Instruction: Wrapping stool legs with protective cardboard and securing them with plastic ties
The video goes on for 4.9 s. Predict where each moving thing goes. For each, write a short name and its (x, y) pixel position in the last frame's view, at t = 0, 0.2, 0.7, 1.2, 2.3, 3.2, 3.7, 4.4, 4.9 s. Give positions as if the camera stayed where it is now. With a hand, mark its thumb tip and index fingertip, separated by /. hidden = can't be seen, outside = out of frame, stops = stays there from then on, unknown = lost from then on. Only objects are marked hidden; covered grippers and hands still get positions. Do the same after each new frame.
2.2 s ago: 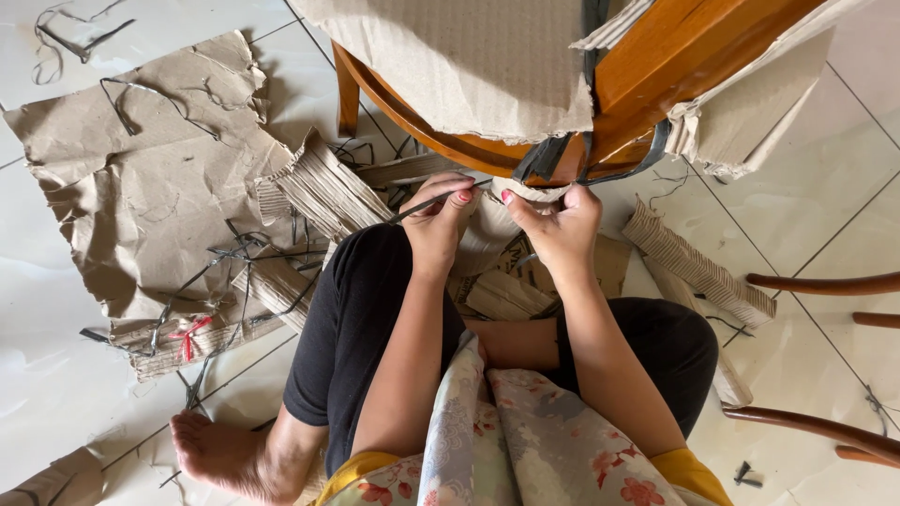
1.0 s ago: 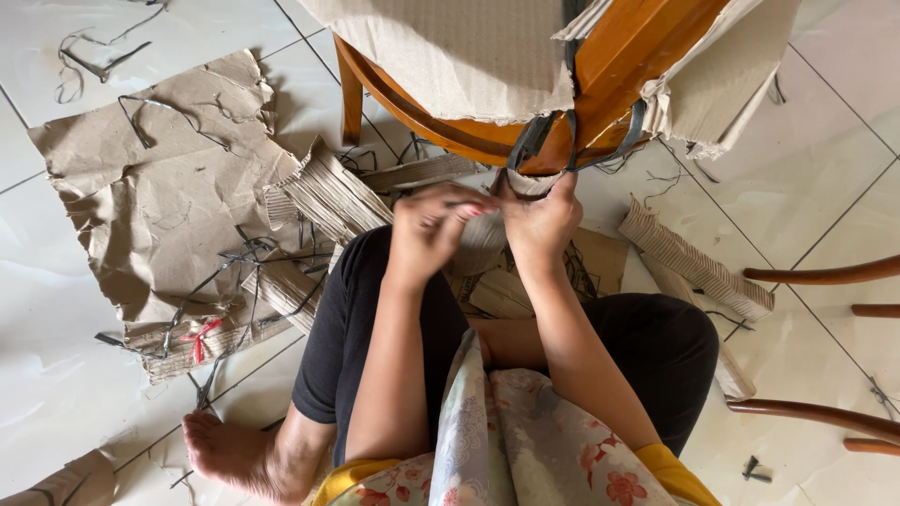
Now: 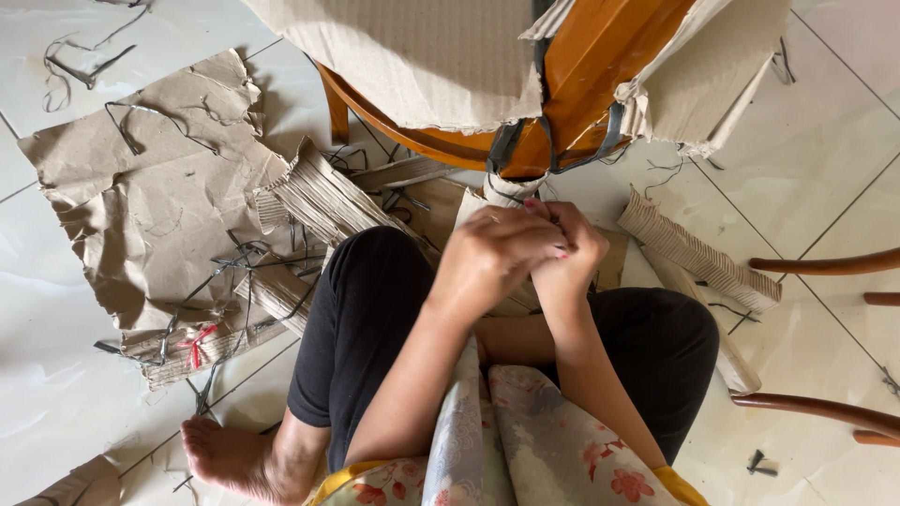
dark grey plastic tie: (517, 198) (524, 210) (529, 205) (504, 232) (507, 206) (496, 203) (506, 198) (488, 195) (490, 195)
left hand: (560, 241)/(564, 240) (508, 209)/(519, 205) (512, 199)/(522, 199) (518, 218)/(526, 211) (483, 214)/(481, 205) (448, 169)/(462, 173) (469, 170)/(459, 144) (478, 196)/(489, 196) (494, 196)/(492, 195)
right hand: (534, 199)/(531, 209) (532, 217)/(533, 231) (528, 252)/(531, 246) (505, 239)/(527, 208) (529, 209)/(519, 219) (488, 229)/(502, 238) (504, 221)/(519, 237) (505, 212)/(524, 225) (507, 214)/(527, 227)

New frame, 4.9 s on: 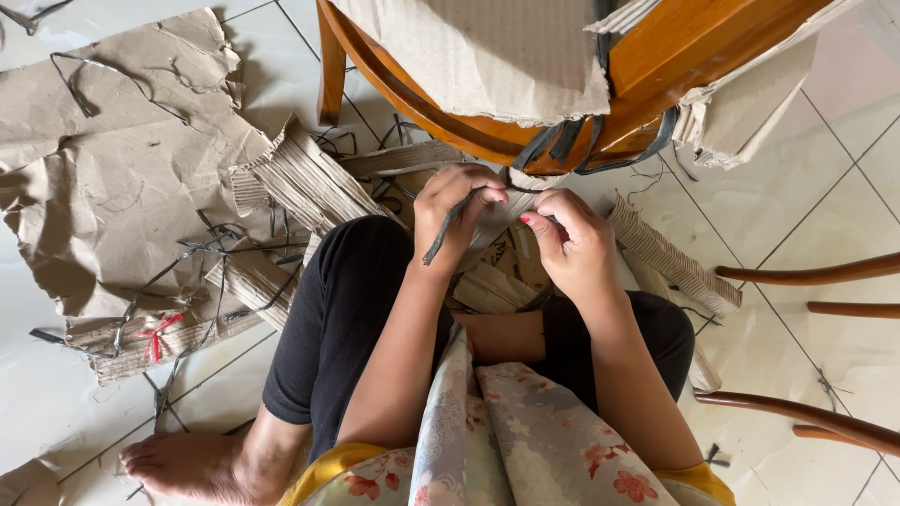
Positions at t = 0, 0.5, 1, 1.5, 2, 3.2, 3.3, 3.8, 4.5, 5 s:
dark grey plastic tie: (503, 187) (510, 189) (498, 190) (522, 192) (498, 191) (511, 193) (511, 205) (517, 205) (506, 183) (509, 183)
left hand: (508, 189)/(506, 187) (507, 185)/(507, 197) (508, 196)/(499, 197) (509, 203)/(503, 193) (501, 194)/(501, 193) (490, 233)/(499, 193) (493, 234)/(506, 198) (511, 208)/(490, 171) (487, 169)/(462, 170) (480, 148)/(463, 156)
right hand: (520, 209)/(539, 224) (519, 223)/(537, 237) (480, 226)/(494, 245) (487, 223)/(497, 237) (511, 195)/(513, 186) (520, 192)/(515, 192) (524, 203)/(514, 201) (528, 194)/(517, 207) (523, 204)/(522, 200) (536, 206)/(535, 211)

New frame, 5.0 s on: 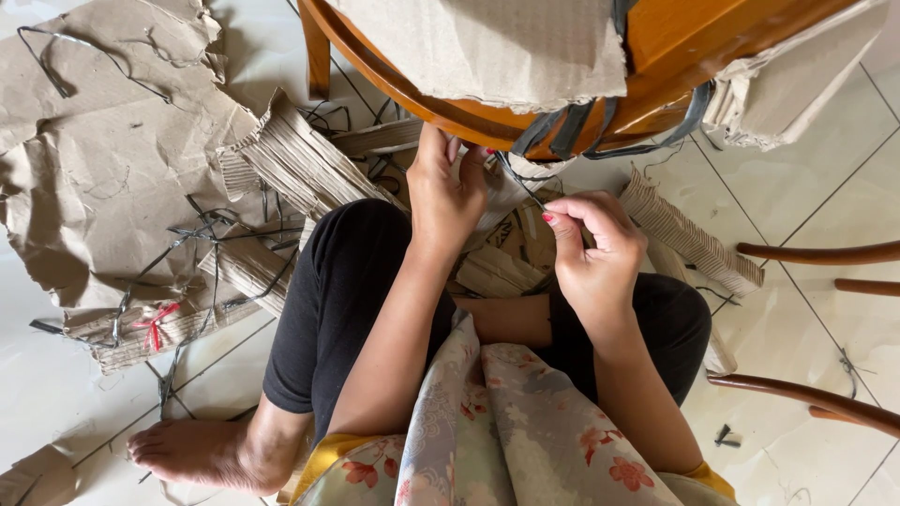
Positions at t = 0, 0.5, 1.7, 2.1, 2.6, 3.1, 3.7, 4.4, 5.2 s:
thin grey plastic tie: hidden hidden (567, 187) (438, 148) (434, 205) (503, 239) (511, 244) (495, 255) (504, 222)
left hand: (486, 139)/(466, 148) (478, 206)/(466, 215) (480, 215)/(466, 198) (467, 186)/(479, 182) (483, 182)/(476, 175) (492, 210)/(492, 211) (517, 233)/(526, 226) (500, 233)/(509, 233) (502, 241)/(505, 247)
right hand: (546, 203)/(545, 209) (559, 223)/(554, 219) (591, 208)/(584, 207) (542, 175)/(533, 176) (535, 180)/(526, 179) (543, 234)/(526, 225) (503, 261)/(483, 262) (514, 227)/(511, 228) (511, 233)/(521, 208)

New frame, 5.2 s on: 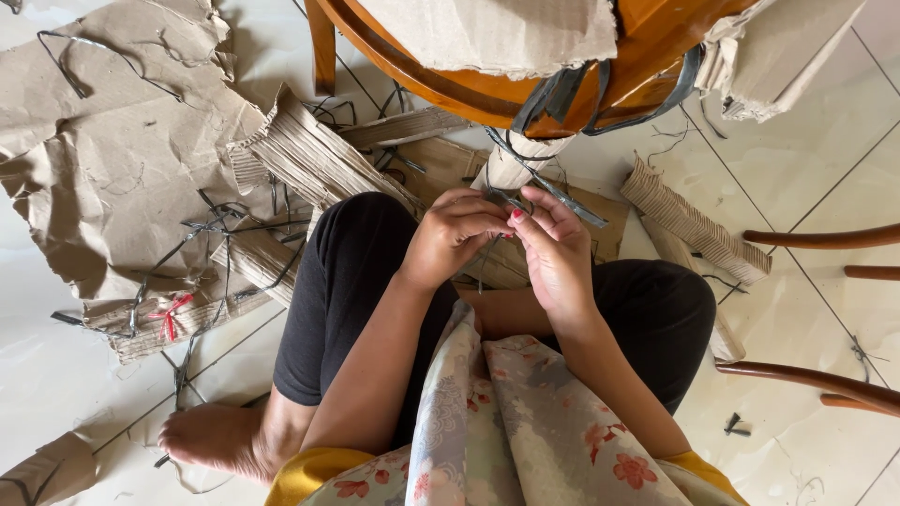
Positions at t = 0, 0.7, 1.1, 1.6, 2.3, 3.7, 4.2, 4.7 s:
thin grey plastic tie: (506, 205) (488, 216) (501, 202) (499, 187) (500, 192) (494, 185) (506, 195) (494, 205)
left hand: (504, 223)/(508, 228) (476, 191)/(477, 195) (454, 157)/(458, 161) (463, 171)/(466, 181) (480, 189)/(488, 191) (485, 182)/(486, 174) (502, 196)/(496, 188) (503, 199)/(496, 183)
right hand: (513, 216)/(522, 192) (496, 251)/(492, 263) (517, 238)/(512, 246) (545, 197)/(542, 206) (509, 254)/(503, 262) (502, 189)/(525, 216) (525, 220)/(526, 224) (482, 249)/(480, 243)

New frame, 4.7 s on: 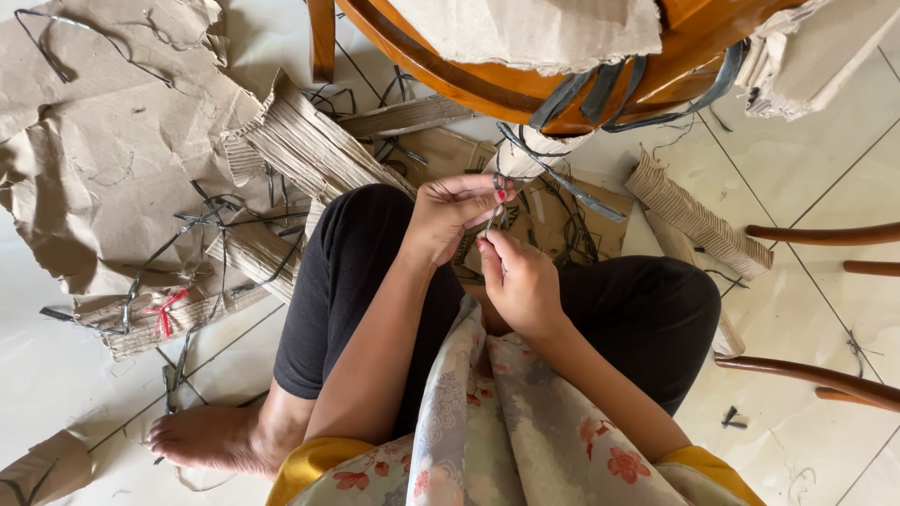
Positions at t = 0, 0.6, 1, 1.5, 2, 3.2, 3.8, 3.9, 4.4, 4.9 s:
thin grey plastic tie: (496, 200) (503, 203) (504, 196) (503, 188) (505, 182) (505, 186) (504, 190) (508, 195) (503, 201) (513, 197)
left hand: (507, 193)/(499, 176) (507, 206)/(503, 179) (507, 208)/(502, 181) (505, 209)/(499, 184) (500, 186)/(503, 184) (499, 199)/(493, 177) (490, 184)/(489, 181) (490, 182)/(492, 180) (489, 176)/(492, 172) (494, 174)/(495, 170)
right hand: (485, 244)/(482, 238) (501, 203)/(511, 204) (509, 197)/(517, 201) (506, 192)/(513, 188) (509, 194)/(512, 189) (511, 196)/(530, 195) (519, 211)/(516, 198) (519, 216)/(512, 207) (526, 234)/(511, 231) (541, 225)/(528, 228)

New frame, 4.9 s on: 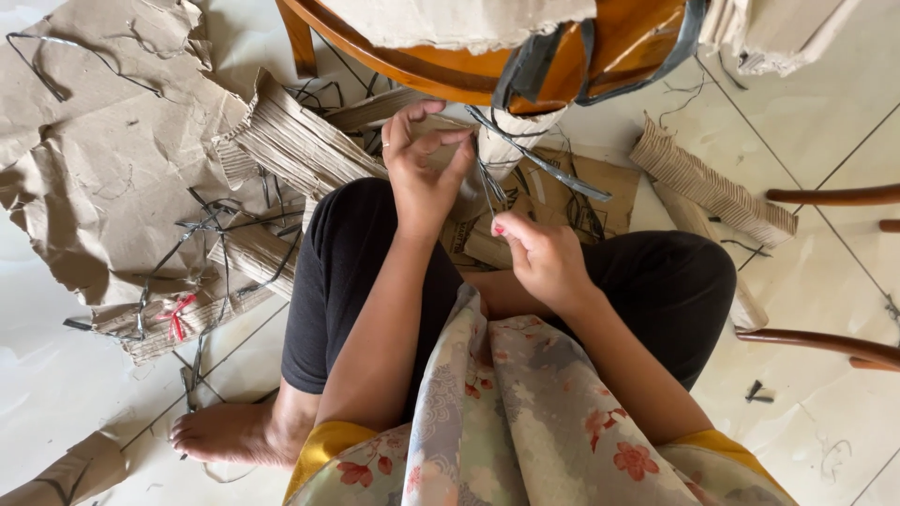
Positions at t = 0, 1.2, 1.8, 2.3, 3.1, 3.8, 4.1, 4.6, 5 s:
dark plastic tie: hidden (560, 219) (564, 129) (457, 157) (459, 204) (414, 228) (413, 221) (391, 211) (385, 220)
left hand: (470, 158)/(472, 153) (522, 243)/(519, 234) (449, 172)/(405, 128) (435, 175)/(451, 143) (454, 184)/(433, 167) (420, 215)/(383, 198) (413, 210)/(387, 203) (406, 201)/(371, 189) (394, 214)/(363, 199)
right hand: (523, 207)/(510, 211) (566, 163)/(562, 166) (558, 125)/(549, 122) (521, 138)/(517, 143) (457, 191)/(452, 164) (421, 217)/(434, 217) (416, 214)/(429, 219) (399, 214)/(417, 207) (406, 214)/(416, 216)

